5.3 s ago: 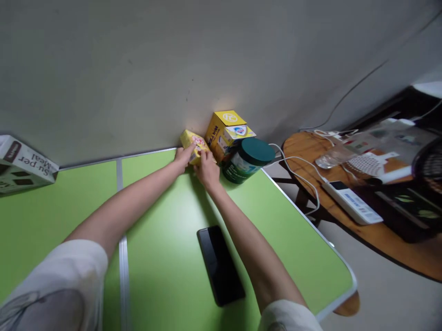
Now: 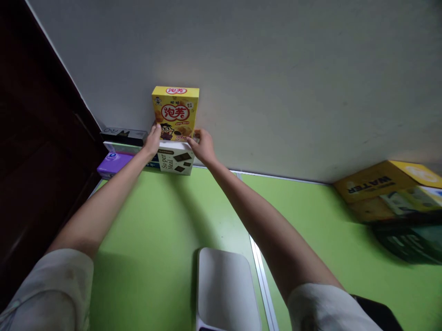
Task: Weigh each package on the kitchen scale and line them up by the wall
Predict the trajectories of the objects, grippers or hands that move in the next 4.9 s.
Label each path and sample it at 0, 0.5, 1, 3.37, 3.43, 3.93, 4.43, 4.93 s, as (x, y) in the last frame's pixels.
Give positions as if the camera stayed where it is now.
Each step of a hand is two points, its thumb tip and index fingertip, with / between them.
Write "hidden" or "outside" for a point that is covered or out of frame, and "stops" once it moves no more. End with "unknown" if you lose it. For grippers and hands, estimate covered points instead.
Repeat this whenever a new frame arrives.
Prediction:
yellow cream puff snack box: (175, 114) (176, 113) (174, 114) (209, 159) stops
dark green lidded jar: (412, 240) (412, 240) (412, 240) (412, 240) (412, 240) (412, 240) outside (357, 268)
left hand: (161, 124)/(164, 124) (160, 135)/(163, 129) (158, 133)/(157, 121) (202, 189)/(194, 172) (219, 199)/(216, 183) outside outside outside/(416, 318)
right hand: (186, 138)/(189, 133) (188, 138)/(189, 132) (192, 138)/(195, 130) (233, 193)/(229, 185) (245, 205)/(237, 198) outside outside outside

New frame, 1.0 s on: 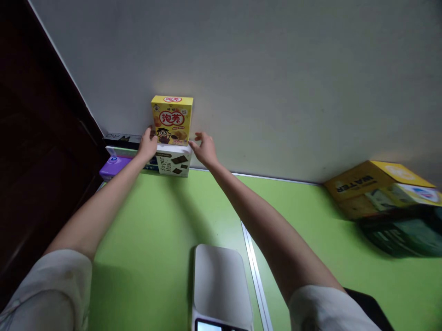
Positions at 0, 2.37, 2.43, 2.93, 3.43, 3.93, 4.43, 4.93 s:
yellow cream puff snack box: (172, 120) (205, 161) stops
dark green lidded jar: (404, 232) (404, 232) (404, 232) (404, 232) (432, 233) (331, 254) (237, 274) (236, 273)
left hand: (157, 137)/(157, 127) (198, 189)/(192, 173) (214, 198)/(211, 183) (425, 283)/(424, 250) (440, 259)/(439, 226) outside/(368, 286) outside/(215, 304) (159, 300)/(155, 257)
right hand: (189, 142)/(192, 135) (228, 192)/(224, 186) (238, 203)/(231, 197) outside outside outside/(412, 260) outside/(266, 268) outside/(314, 278)

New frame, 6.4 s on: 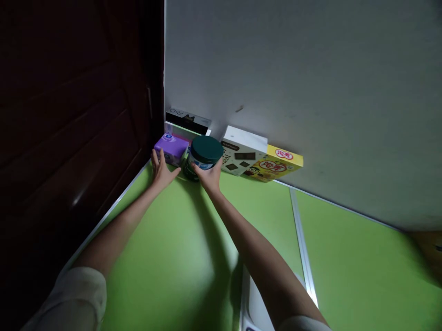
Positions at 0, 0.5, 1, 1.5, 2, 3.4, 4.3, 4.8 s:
dark green lidded jar: (204, 158) (204, 155) (177, 142) (171, 137) stops
purple tissue pack: (171, 149) (173, 147) (157, 190) (178, 180) (196, 161) (194, 158) stops
left hand: (179, 169)/(162, 148) (180, 162)/(160, 143) (161, 206)/(143, 179) (184, 196)/(165, 172) (199, 178)/(189, 159) (366, 328)/(380, 317) outside outside/(356, 307)
right hand: (192, 163)/(212, 150) (194, 164)/(215, 148) (172, 156)/(188, 142) (190, 155)/(192, 154) unknown

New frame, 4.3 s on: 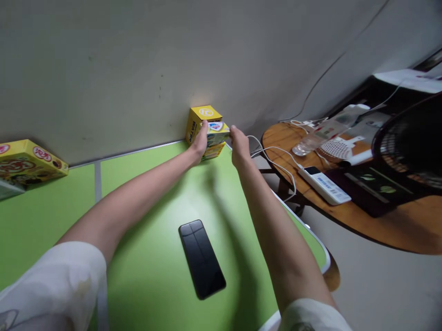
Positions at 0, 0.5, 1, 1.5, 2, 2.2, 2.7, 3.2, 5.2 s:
yellow and white soap box: (217, 131) (52, 288) outside (8, 330) outside outside outside stops
white and blue soap box: (215, 142) (215, 142) (215, 142) (215, 142) hidden hidden hidden hidden (9, 316)
left hand: (203, 122)/(220, 124) (3, 308)/(74, 263) outside outside outside outside outside outside outside/(1, 304)
right hand: (230, 124)/(224, 128) (94, 307)/(113, 252) outside/(45, 316) outside/(26, 315) outside outside outside outside outside/(47, 300)

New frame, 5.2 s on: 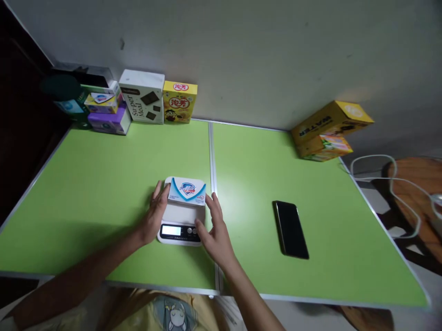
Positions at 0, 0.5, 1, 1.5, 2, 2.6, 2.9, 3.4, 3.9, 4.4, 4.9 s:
white and blue soap box: (187, 190) (182, 193) (182, 193) (127, 120) (97, 97) stops
orange laundry soap pack: (330, 147) (330, 147) (330, 147) (330, 147) (330, 147) (330, 147) (330, 147) (330, 147) (335, 143) (319, 155) (201, 186)
left hand: (160, 196)/(169, 182) (148, 188)/(158, 177) (175, 192)/(183, 181) (127, 138)/(128, 117) (104, 120)/(102, 99) (112, 122)/(114, 118) (141, 163)/(150, 155) (269, 196)/(267, 188) (335, 134)/(325, 138) (324, 134)/(326, 143) (170, 184)/(181, 175)
right hand: (196, 220)/(203, 194) (212, 212)/(214, 191) (193, 204)/(188, 184) (128, 130)/(127, 117) (109, 106)/(104, 99) (124, 132)/(118, 126) (186, 166)/(180, 166) (296, 177)/(289, 168) (372, 139)/(340, 141) (369, 157)/(322, 151) (238, 214)/(211, 186)

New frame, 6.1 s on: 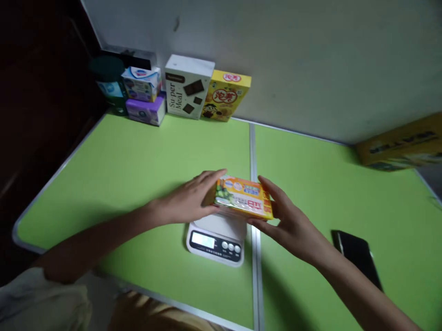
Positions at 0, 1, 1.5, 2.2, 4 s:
orange laundry soap pack: (243, 198) (178, 114) (178, 113) (177, 108) (177, 108)
tall yellow WATER box: (403, 145) (403, 145) (403, 145) (403, 145) (279, 170)
left hand: (217, 209)/(225, 171) (168, 143)/(174, 126) (174, 140)/(174, 130) (312, 199)/(320, 182) (234, 224)/(253, 184)
right hand: (250, 217)/(255, 180) (174, 120)/(183, 103) (184, 116)/(179, 106) (352, 184)/(332, 177) (337, 283)/(304, 188)

